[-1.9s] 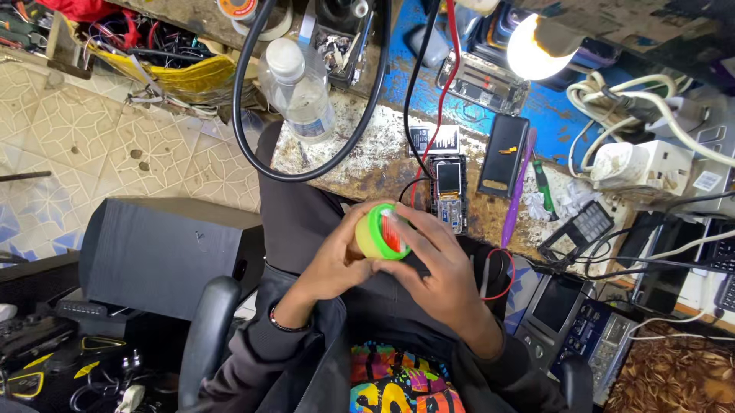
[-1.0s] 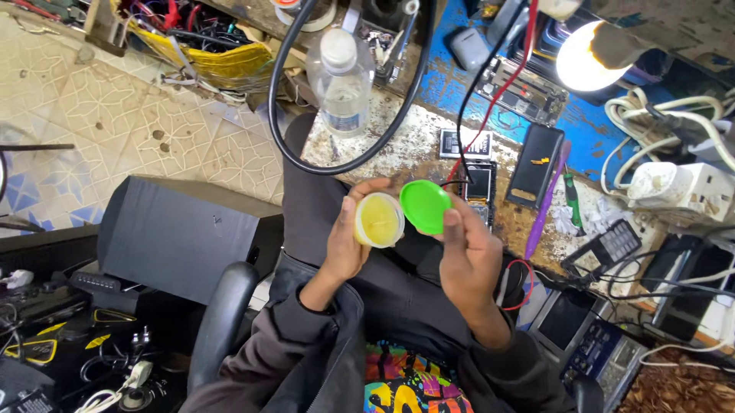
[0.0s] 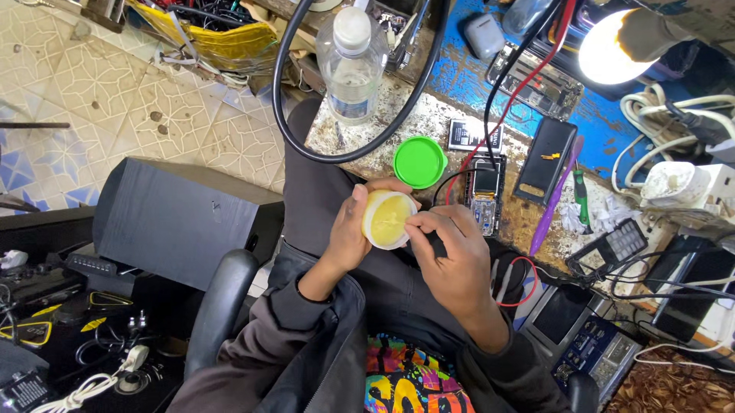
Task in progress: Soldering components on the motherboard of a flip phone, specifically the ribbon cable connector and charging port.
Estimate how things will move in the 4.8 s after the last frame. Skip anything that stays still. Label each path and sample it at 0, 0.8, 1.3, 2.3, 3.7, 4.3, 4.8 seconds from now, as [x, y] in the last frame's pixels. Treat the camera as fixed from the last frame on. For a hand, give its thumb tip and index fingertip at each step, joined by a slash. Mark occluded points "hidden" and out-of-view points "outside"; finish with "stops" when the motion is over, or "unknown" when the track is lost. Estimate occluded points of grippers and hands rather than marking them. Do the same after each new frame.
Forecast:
tub of yellow flux paste: [389, 220] [388, 221] [395, 230] [374, 214] [427, 154] stops
thin wooden applicator stick: [399, 221] [405, 235] [404, 237] [436, 235] [513, 222] [517, 216] [501, 226]
left hand: [354, 185]/[404, 186] [362, 181]/[419, 193] [372, 183]/[429, 198] [347, 213]/[378, 183] [463, 247]/[471, 239] [454, 225]/[456, 209] [464, 217]/[464, 205]
right hand: [407, 226]/[410, 214] [421, 239]/[426, 231] [420, 240]/[423, 232] [471, 240]/[466, 237] [540, 232]/[531, 227] [547, 227]/[537, 225] [532, 235]/[522, 234]

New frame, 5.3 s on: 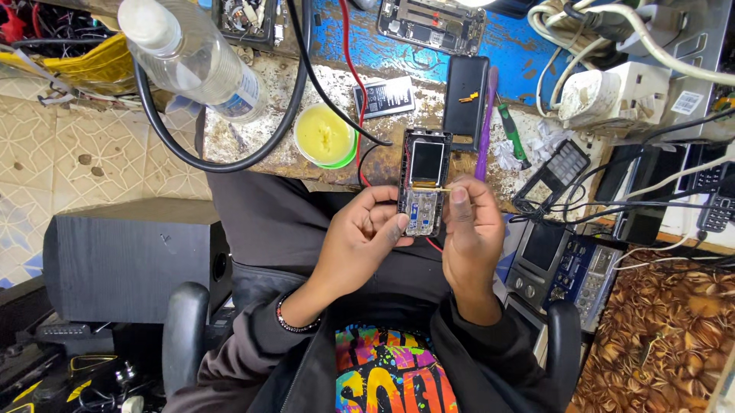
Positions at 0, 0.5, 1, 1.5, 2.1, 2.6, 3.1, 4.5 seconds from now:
thin wooden applicator stick: [431, 190] [430, 194] [428, 196] [428, 197] [421, 198] [415, 203] [428, 213] [427, 217]
opened phone with exposed motherboard: [424, 184] [422, 184] [421, 186] [424, 189] [424, 192] [423, 194] [422, 196] [418, 202]
left hand: [408, 218]/[409, 198] [403, 222]/[406, 200] [404, 222]/[407, 201] [404, 225]/[408, 202] [402, 229]/[406, 203] [397, 231]/[405, 206] [394, 237]/[402, 209] [386, 243]/[397, 216]
right hand: [460, 192]/[451, 192] [462, 196]/[455, 198] [459, 198]/[457, 197] [461, 199]/[455, 198] [447, 204]/[450, 197] [445, 214]/[452, 206] [457, 223]/[463, 217] [455, 227]/[461, 223]

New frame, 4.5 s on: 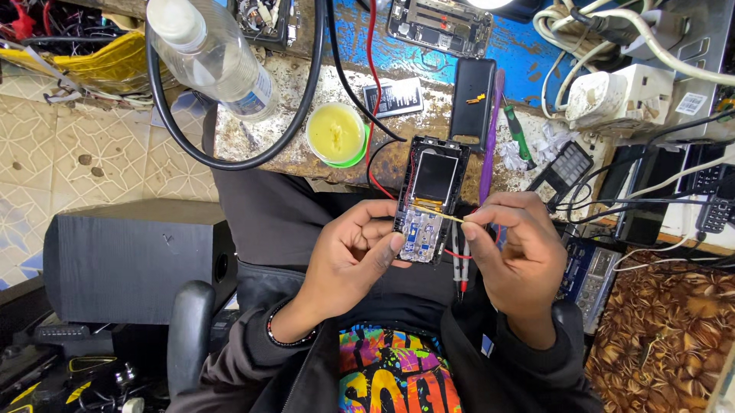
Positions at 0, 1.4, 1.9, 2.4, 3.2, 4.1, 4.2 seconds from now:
thin wooden applicator stick: [440, 215] [426, 213] [422, 213] stops
left hand: [400, 239]/[410, 213] [403, 244]/[411, 214] [398, 242]/[407, 209] [393, 237]/[406, 205] [385, 238]/[399, 207] stops
right hand: [467, 224]/[473, 220] [451, 218]/[458, 214] [449, 220]/[450, 216] [453, 226]/[454, 222] [452, 220]/[451, 218] [451, 225]/[456, 222] [451, 227]/[456, 221]

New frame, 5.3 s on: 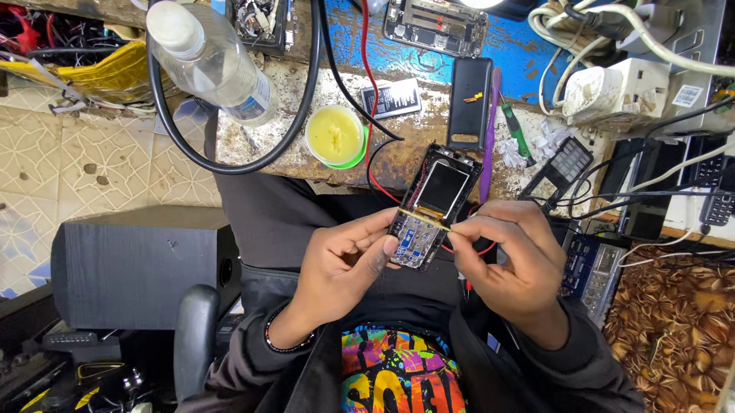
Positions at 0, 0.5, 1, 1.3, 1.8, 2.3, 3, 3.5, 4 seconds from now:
thin wooden applicator stick: [425, 220] [425, 221] [424, 219] [421, 215] [420, 216] [417, 210] [419, 207] [368, 196] [344, 146]
opened phone with exposed motherboard: [433, 208] [435, 206] [434, 206] [429, 203] [431, 205] [429, 204] [425, 202] [434, 168] [436, 153]
left hand: [393, 243]/[405, 208] [397, 244]/[409, 209] [395, 248]/[401, 211] [390, 242]/[397, 208] [397, 241]/[404, 206] [396, 241]/[405, 205] [389, 238]/[398, 203] [408, 213]/[420, 195] [406, 228]/[404, 229]
right hand: [453, 225]/[461, 224] [455, 229]/[463, 227] [453, 222]/[459, 225] [454, 219]/[454, 221] [450, 224]/[453, 222] [443, 217]/[448, 221] [443, 216]/[446, 218] [398, 204]/[395, 206] [369, 165]/[380, 171]

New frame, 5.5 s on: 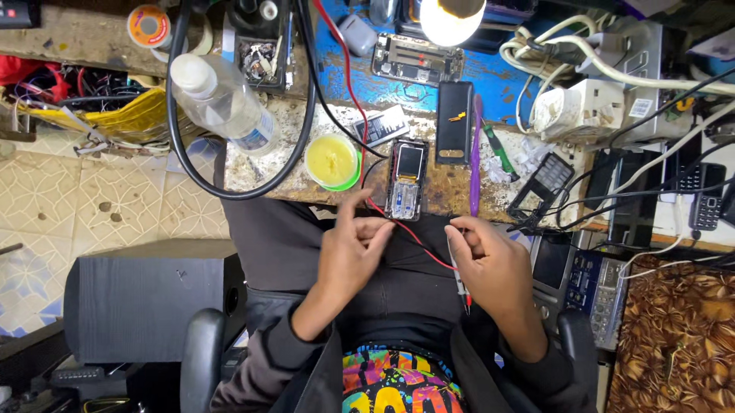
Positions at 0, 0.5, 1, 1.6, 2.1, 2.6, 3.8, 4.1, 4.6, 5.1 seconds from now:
soldering iron with translucent handle: hidden hidden hidden hidden hidden hidden [702, 213] [701, 122] [664, 276] [610, 315]
solder wire spool with orange label: [152, 29] [152, 29] [152, 29] [152, 29] [152, 29] [152, 29] [112, 6] outside [285, 242] [360, 258]
left hand: [390, 227]/[368, 191] [341, 201]/[329, 202] [353, 214]/[369, 206] [329, 236]/[353, 228] [297, 246]/[332, 240] [155, 217]/[197, 195] outside outside [317, 259]/[313, 241] [379, 271]/[397, 263]
right hand: [453, 232]/[454, 226] [431, 233]/[425, 223] [503, 225]/[499, 191] unknown

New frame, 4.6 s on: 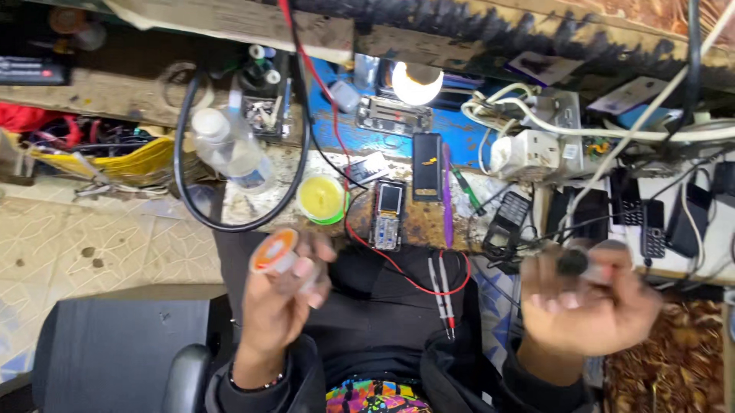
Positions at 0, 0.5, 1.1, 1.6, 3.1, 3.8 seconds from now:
soldering iron with translucent handle: [580, 264] [552, 305] [543, 260] [463, 263] [458, 252] [445, 249]
solder wire spool with orange label: [281, 257] [346, 269] [345, 266] [358, 255] [383, 297] [363, 280]
left hand: [309, 267]/[306, 253] [362, 272]/[378, 272] [367, 267]/[380, 269] [370, 268]/[381, 248] [394, 305]/[375, 278] [386, 283]/[375, 276]
right hand: [626, 277]/[595, 265] [582, 312]/[571, 322] [604, 253]/[560, 250] [451, 309]/[456, 291] [409, 304]/[440, 298] [401, 278]/[416, 282]

